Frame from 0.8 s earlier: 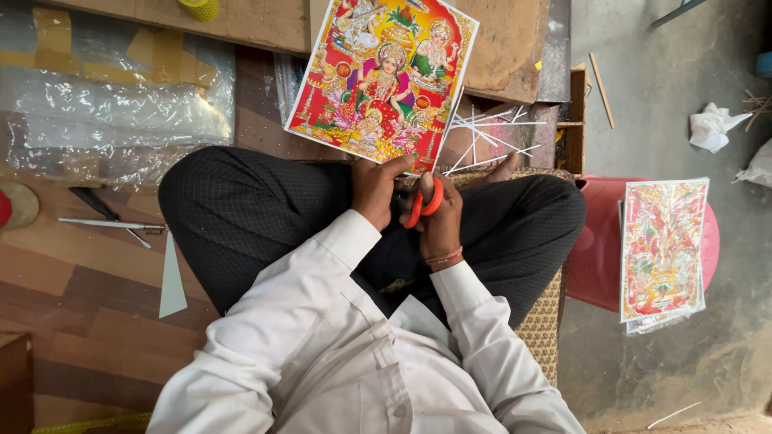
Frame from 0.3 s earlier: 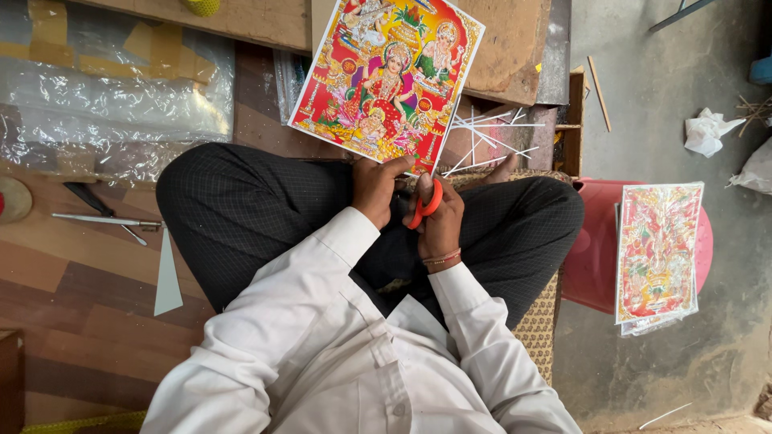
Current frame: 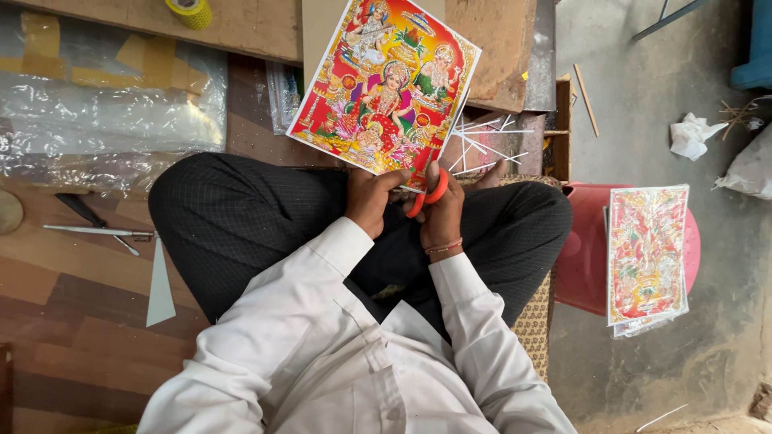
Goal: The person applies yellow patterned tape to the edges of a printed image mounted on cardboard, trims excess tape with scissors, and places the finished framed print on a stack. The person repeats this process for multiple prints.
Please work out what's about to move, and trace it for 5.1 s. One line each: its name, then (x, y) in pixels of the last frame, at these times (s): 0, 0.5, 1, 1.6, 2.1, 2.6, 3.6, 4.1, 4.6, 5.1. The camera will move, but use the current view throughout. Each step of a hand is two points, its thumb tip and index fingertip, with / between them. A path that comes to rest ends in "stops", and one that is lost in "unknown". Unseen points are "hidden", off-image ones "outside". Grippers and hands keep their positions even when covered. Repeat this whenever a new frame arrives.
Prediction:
colorful deity print with white border: (385, 89) (386, 90) (389, 98) (386, 102) (378, 110) (373, 107) (370, 50) (372, 36) (373, 29) (375, 27)
orange-handled scissors: (432, 181) (431, 181) (446, 168) (451, 161) (453, 160) (457, 161) (521, 332) hidden hidden hidden
left hand: (405, 171)/(402, 159) (405, 171)/(402, 162) (406, 182)/(403, 170) (403, 189)/(399, 178) (393, 199)/(388, 186) (386, 193)/(382, 182) (332, 148)/(312, 81) (332, 133)/(319, 86) (332, 125)/(317, 77) (335, 122)/(299, 53)
right hand: (437, 165)/(419, 177) (434, 164)/(421, 177) (445, 152)/(430, 163) (450, 147)/(435, 155) (457, 144)/(436, 153) (454, 145)/(438, 152) (528, 237)/(553, 212) (416, 137)/(430, 91) (415, 129)/(431, 95) (416, 126)/(436, 97)

